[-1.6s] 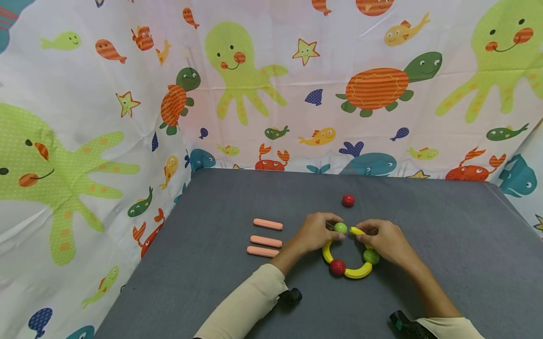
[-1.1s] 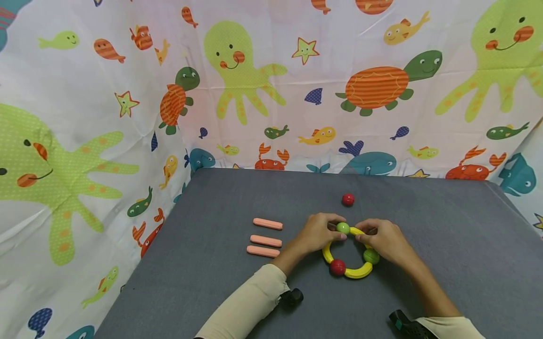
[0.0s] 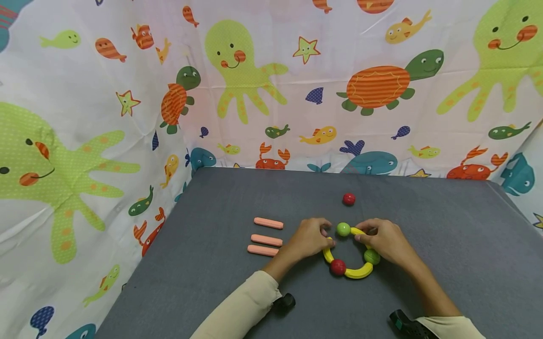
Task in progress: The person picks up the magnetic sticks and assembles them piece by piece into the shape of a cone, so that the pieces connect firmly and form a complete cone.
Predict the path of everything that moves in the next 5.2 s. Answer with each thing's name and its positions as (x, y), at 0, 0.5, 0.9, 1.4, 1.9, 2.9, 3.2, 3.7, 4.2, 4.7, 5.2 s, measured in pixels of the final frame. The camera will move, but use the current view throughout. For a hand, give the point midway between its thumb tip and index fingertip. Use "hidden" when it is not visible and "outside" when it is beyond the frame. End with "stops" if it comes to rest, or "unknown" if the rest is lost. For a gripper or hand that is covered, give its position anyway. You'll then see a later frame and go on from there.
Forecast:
ring of yellow magnetic curves and balls: (350, 253) (351, 252) (351, 251) (351, 251) (350, 253) (347, 243) (348, 244) (349, 242) (346, 241) (343, 240) (340, 241)
green magnetic ball: (343, 230) (344, 229) (344, 229) (344, 231) (346, 230) (365, 237) (367, 239) (369, 241) (368, 244) (362, 249) (359, 252)
pink magnetic stick: (263, 250) (263, 250) (263, 250) (263, 250) (263, 250) (264, 252) (265, 253) (273, 242) (284, 225) (304, 218) (325, 208)
left hand: (335, 234) (337, 227) (339, 225) (336, 228) (314, 235) (269, 245) (266, 250) (275, 239) (289, 229) (310, 222) (329, 215)
right hand: (356, 233) (356, 233) (357, 233) (353, 230) (345, 231) (358, 235) (362, 236) (366, 239) (365, 243) (360, 247) (358, 250)

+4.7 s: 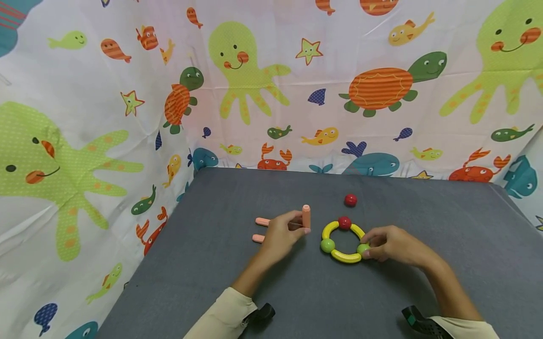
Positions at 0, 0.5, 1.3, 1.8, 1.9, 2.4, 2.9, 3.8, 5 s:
green magnetic ball: (364, 250) (361, 253) (358, 252) (358, 253) (358, 253) (358, 253) (358, 253) (358, 253) (351, 254)
pink magnetic stick: (306, 218) (327, 209) (345, 208) stops
pink magnetic stick: (259, 238) (259, 238) (259, 238) (259, 238) (259, 238) (259, 238) (259, 238) (271, 242) (279, 228)
left hand: (312, 223) (331, 216) (348, 213) (349, 215) (349, 215) (337, 218) (319, 221) (278, 233) (281, 230)

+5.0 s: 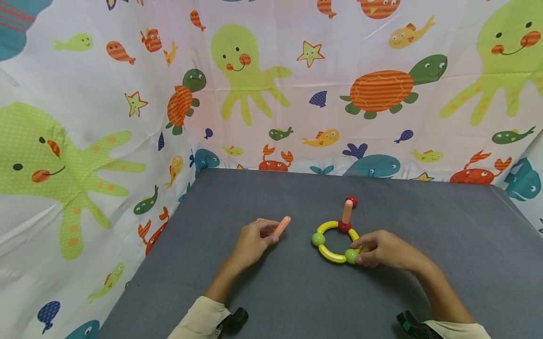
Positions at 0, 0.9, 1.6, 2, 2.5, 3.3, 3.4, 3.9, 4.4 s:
green magnetic ball: (352, 255) (346, 256) (344, 256) (344, 256) (344, 256) (343, 255) (342, 256) (335, 255) (329, 248)
pink magnetic stick: (347, 212) (352, 213) (352, 213) (352, 214) (352, 213) (352, 216) (354, 218) (365, 227) (367, 235)
pink magnetic stick: (280, 228) (308, 218) (321, 216) (321, 216) (320, 217) (322, 216) (323, 215) (336, 212) (347, 211)
left hand: (282, 230) (311, 222) (323, 219) (324, 221) (323, 227) (323, 226) (324, 226) (334, 222) (344, 222)
right hand: (354, 253) (347, 255) (346, 256) (346, 256) (353, 238) (350, 226) (352, 228) (361, 239) (363, 250)

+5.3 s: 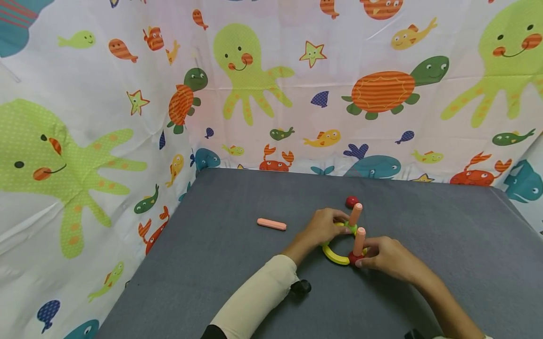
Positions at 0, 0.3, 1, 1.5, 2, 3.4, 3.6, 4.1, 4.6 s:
pink magnetic stick: (271, 224) (271, 224) (271, 224) (275, 223) (281, 221) (325, 219) stops
left hand: (352, 224) (339, 217) (292, 210) (275, 221) (279, 222) (326, 226) stops
right hand: (355, 258) (354, 257) (357, 256) (359, 254) (357, 255) (351, 258) (352, 258) (352, 257) (358, 227)

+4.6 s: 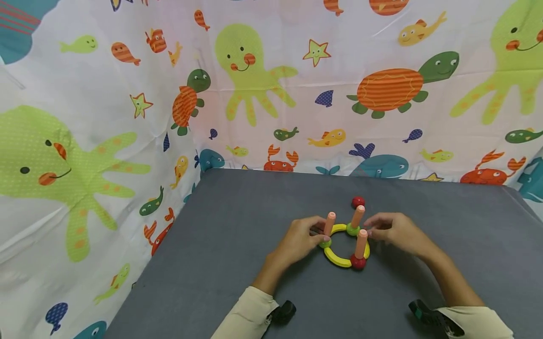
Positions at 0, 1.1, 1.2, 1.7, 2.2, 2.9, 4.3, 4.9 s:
red magnetic ball: (358, 202) (358, 204) (358, 205) (365, 209) (368, 208) (369, 199) (345, 212) (344, 213)
left hand: (331, 231) (335, 221) (335, 221) (336, 221) (336, 221) (336, 221) (340, 224) (341, 224)
right hand: (364, 228) (359, 203) (360, 204) (363, 209) (367, 206) (369, 199) (348, 211) (353, 214)

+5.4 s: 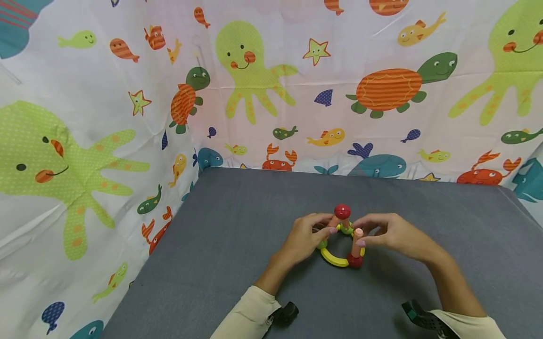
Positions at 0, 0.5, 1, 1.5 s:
pink magnetic stick: (357, 242) (357, 238) (354, 228) (351, 230)

